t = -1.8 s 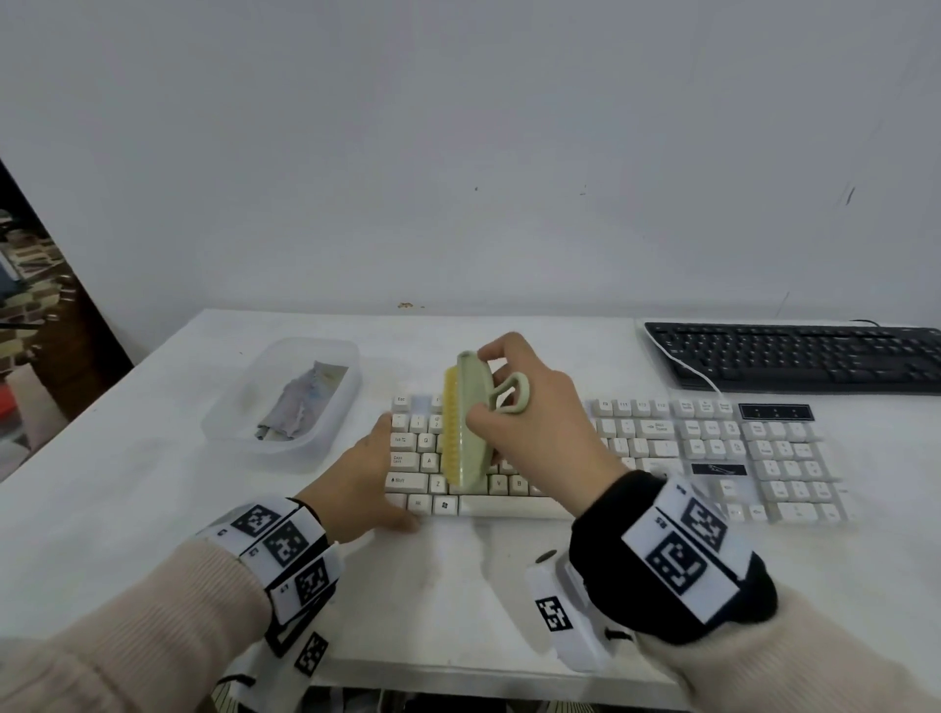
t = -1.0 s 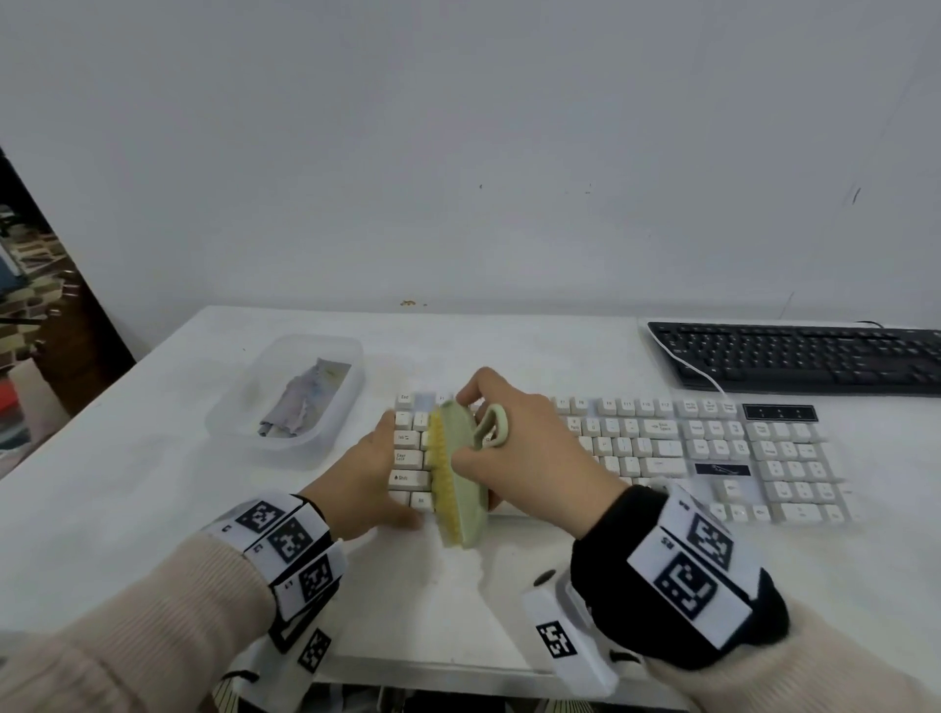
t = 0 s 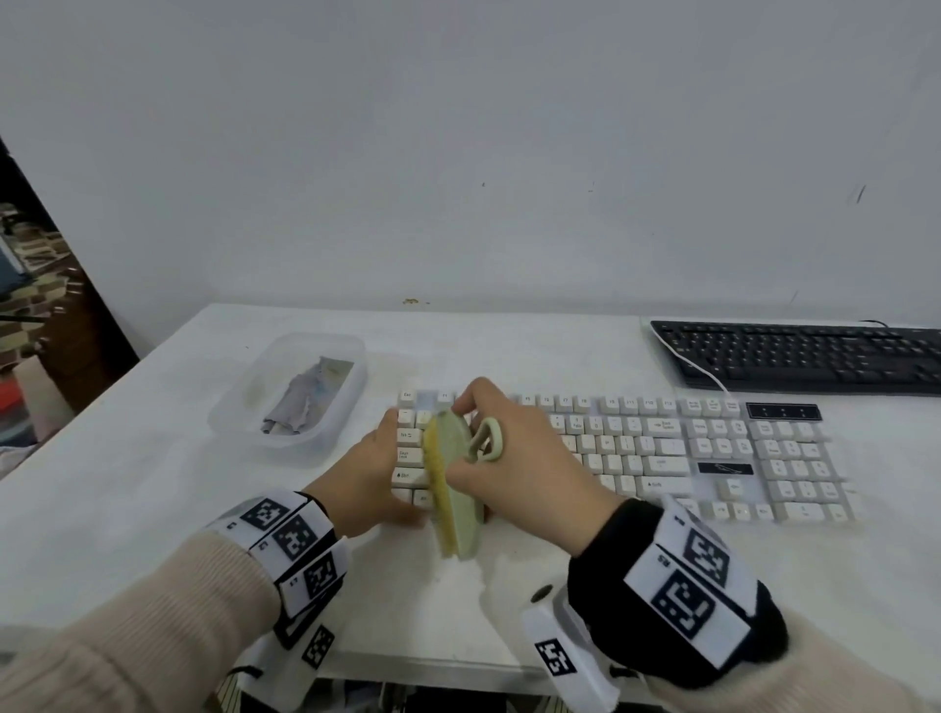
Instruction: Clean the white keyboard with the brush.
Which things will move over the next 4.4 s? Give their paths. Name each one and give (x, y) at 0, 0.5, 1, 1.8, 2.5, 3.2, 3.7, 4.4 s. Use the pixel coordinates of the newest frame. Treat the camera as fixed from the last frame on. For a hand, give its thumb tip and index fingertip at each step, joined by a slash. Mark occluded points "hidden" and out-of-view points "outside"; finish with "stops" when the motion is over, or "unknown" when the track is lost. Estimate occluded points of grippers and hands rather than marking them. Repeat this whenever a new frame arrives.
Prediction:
pale green brush with yellow bristles: (453, 481) (430, 441) (432, 452) (474, 426) (450, 390) (440, 388) (427, 384) (432, 382)
left hand: (437, 511)/(429, 430) (437, 518)/(426, 417) (441, 521)/(420, 414) (427, 523)/(416, 420) (427, 515)/(423, 419) (429, 519)/(413, 415) (435, 515)/(407, 406) (432, 518)/(411, 406)
right hand: (453, 456)/(449, 421) (429, 422)/(429, 387) (436, 431)/(432, 396) (480, 395)/(483, 380) (436, 374)/(470, 398) (457, 376)/(445, 374) (449, 368)/(452, 363) (438, 346)/(444, 358)

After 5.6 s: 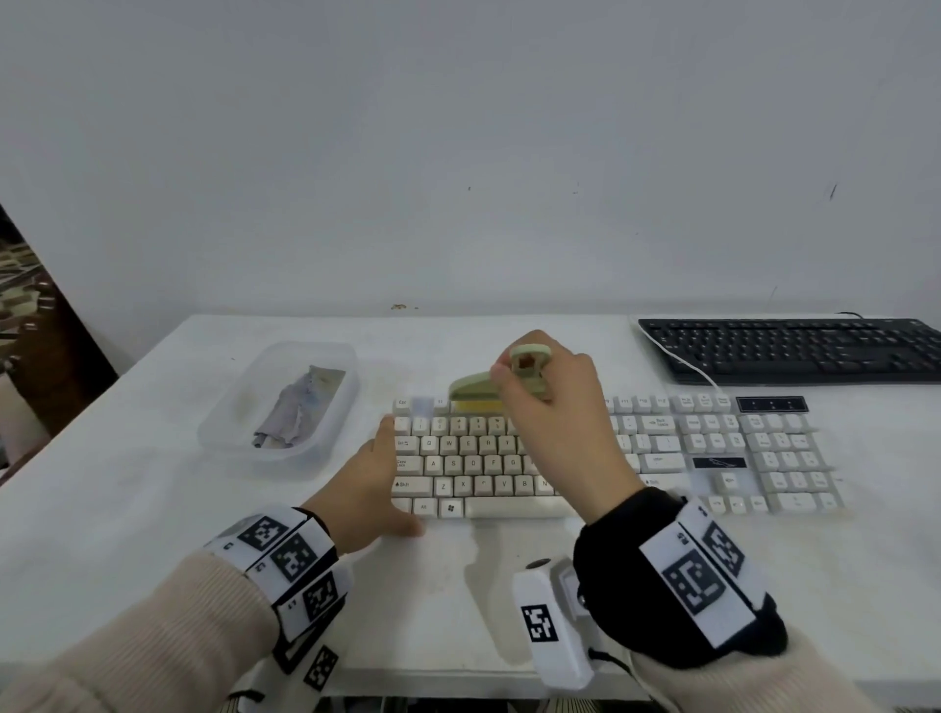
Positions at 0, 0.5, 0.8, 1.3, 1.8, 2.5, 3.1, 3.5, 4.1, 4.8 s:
pale green brush with yellow bristles: (496, 388) (548, 392) (603, 395) (649, 401) (693, 396) (712, 405) (786, 394) (831, 389) (631, 393) (476, 410)
right hand: (494, 360)/(493, 376) (551, 367)/(554, 383) (604, 374)/(606, 384) (653, 386)/(659, 388) (698, 384)/(709, 387) (728, 393)/(732, 393) (802, 373)/(805, 371) (855, 365)/(857, 363) (625, 379)/(632, 379) (473, 386)/(461, 388)

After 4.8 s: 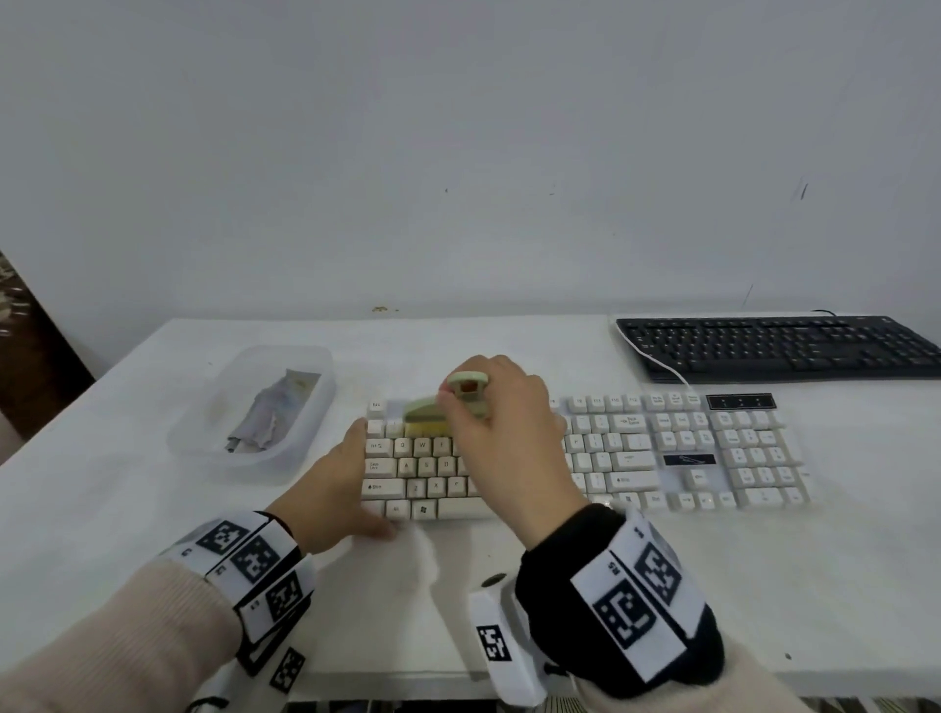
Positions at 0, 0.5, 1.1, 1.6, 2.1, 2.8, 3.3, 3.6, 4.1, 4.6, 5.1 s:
pale green brush with yellow bristles: (440, 412) (441, 416) (519, 420) (578, 424) (673, 418) (766, 411) (816, 412) (595, 408) (410, 442) (435, 447) (490, 452)
right hand: (436, 387)/(425, 389) (438, 392)/(427, 394) (530, 405)/(532, 411) (595, 410)/(601, 418) (698, 402)/(705, 405) (791, 396)/(797, 400) (849, 393)/(845, 393) (595, 393)/(605, 392) (415, 417)/(406, 417) (442, 432)/(439, 437) (503, 436)/(507, 444)

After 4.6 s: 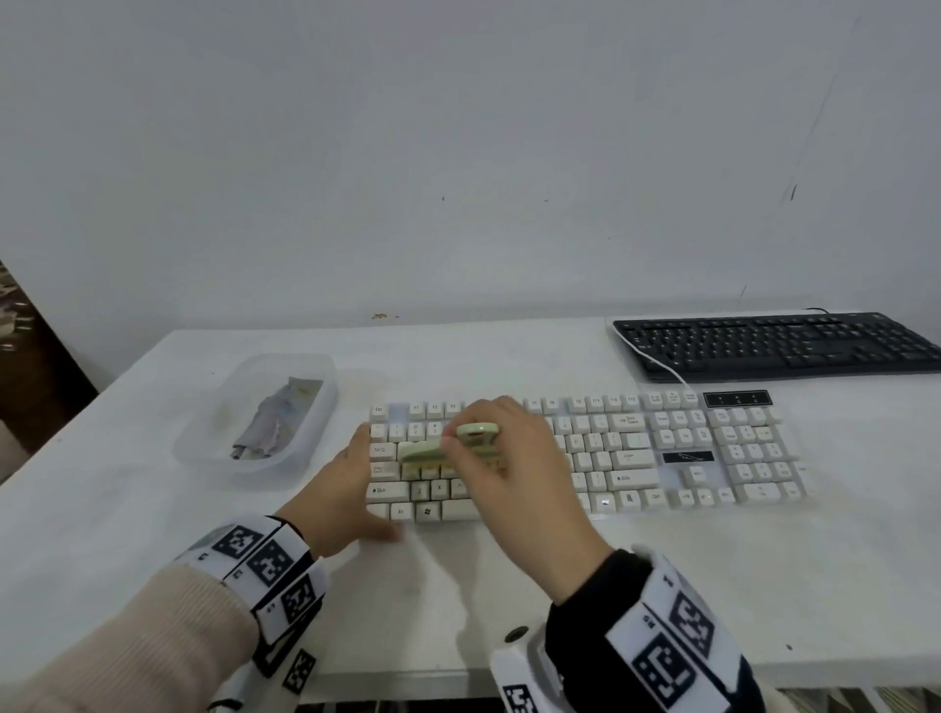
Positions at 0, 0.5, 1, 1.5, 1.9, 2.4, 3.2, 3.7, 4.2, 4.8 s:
pale green brush with yellow bristles: (438, 448) (492, 452) (600, 444) (666, 437) (595, 459) (727, 439) (773, 435) (597, 444) (425, 465) (490, 456)
right hand: (444, 434)/(442, 438) (504, 436)/(508, 444) (620, 434)/(627, 438) (688, 424)/(695, 425) (610, 458)/(616, 463) (755, 434)/(765, 433) (808, 424)/(815, 428) (587, 433)/(599, 434) (431, 444)/(423, 440) (484, 431)/(479, 436)

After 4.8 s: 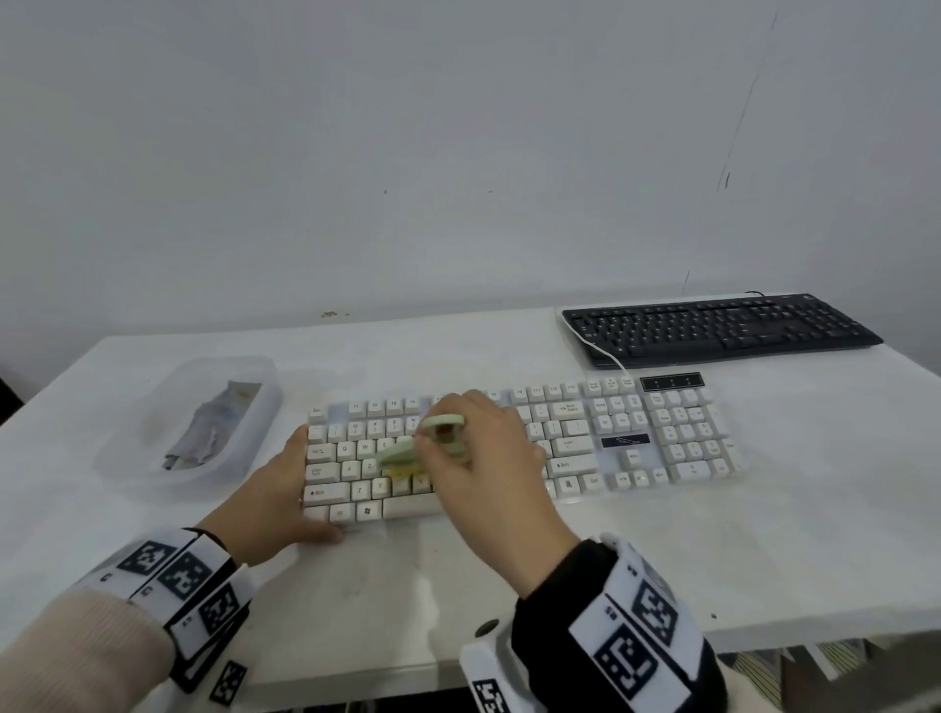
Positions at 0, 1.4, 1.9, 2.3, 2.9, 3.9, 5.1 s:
pale green brush with yellow bristles: (416, 451) (542, 447) (631, 436) (659, 436) (726, 427) (340, 496) (476, 473)
right hand: (409, 427)/(404, 432) (560, 441)/(563, 447) (653, 424)/(660, 430) (681, 428)/(692, 434) (755, 416)/(763, 416) (352, 491)/(343, 485) (475, 462)/(477, 471)

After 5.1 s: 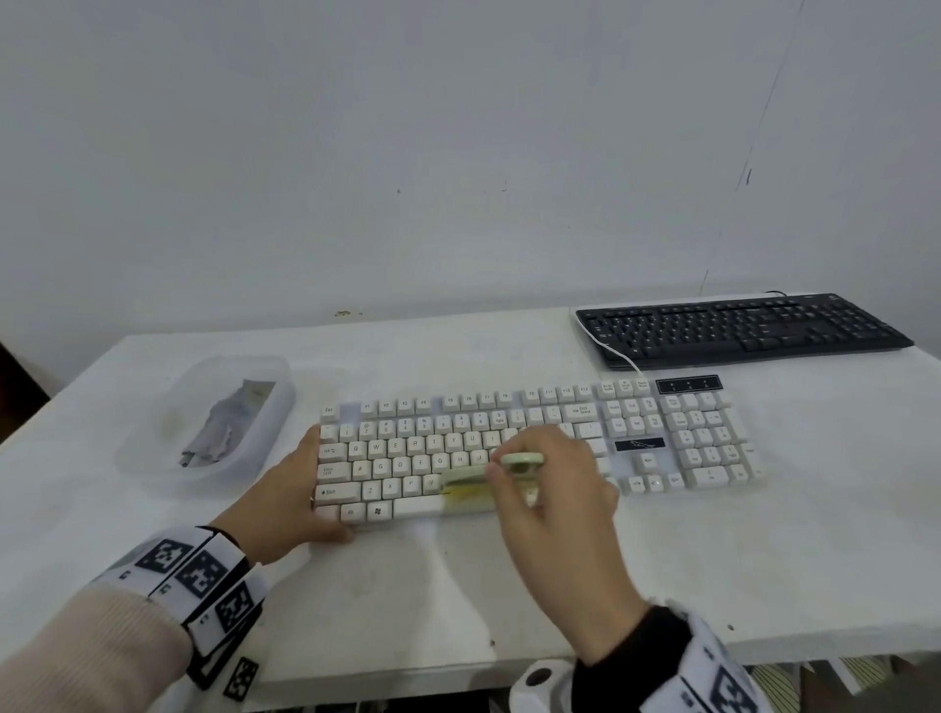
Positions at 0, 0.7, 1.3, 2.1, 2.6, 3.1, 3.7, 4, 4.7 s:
pale green brush with yellow bristles: (485, 476) (516, 495) (534, 493) (723, 454) (720, 468) (540, 496) (424, 544) (442, 546) (446, 542)
right hand: (485, 465)/(487, 474) (528, 492)/(531, 493) (554, 492)/(561, 489) (747, 448)/(757, 453) (754, 460)/(765, 464) (538, 529)/(526, 502) (419, 610)/(388, 572) (429, 627)/(397, 586) (439, 603)/(415, 578)

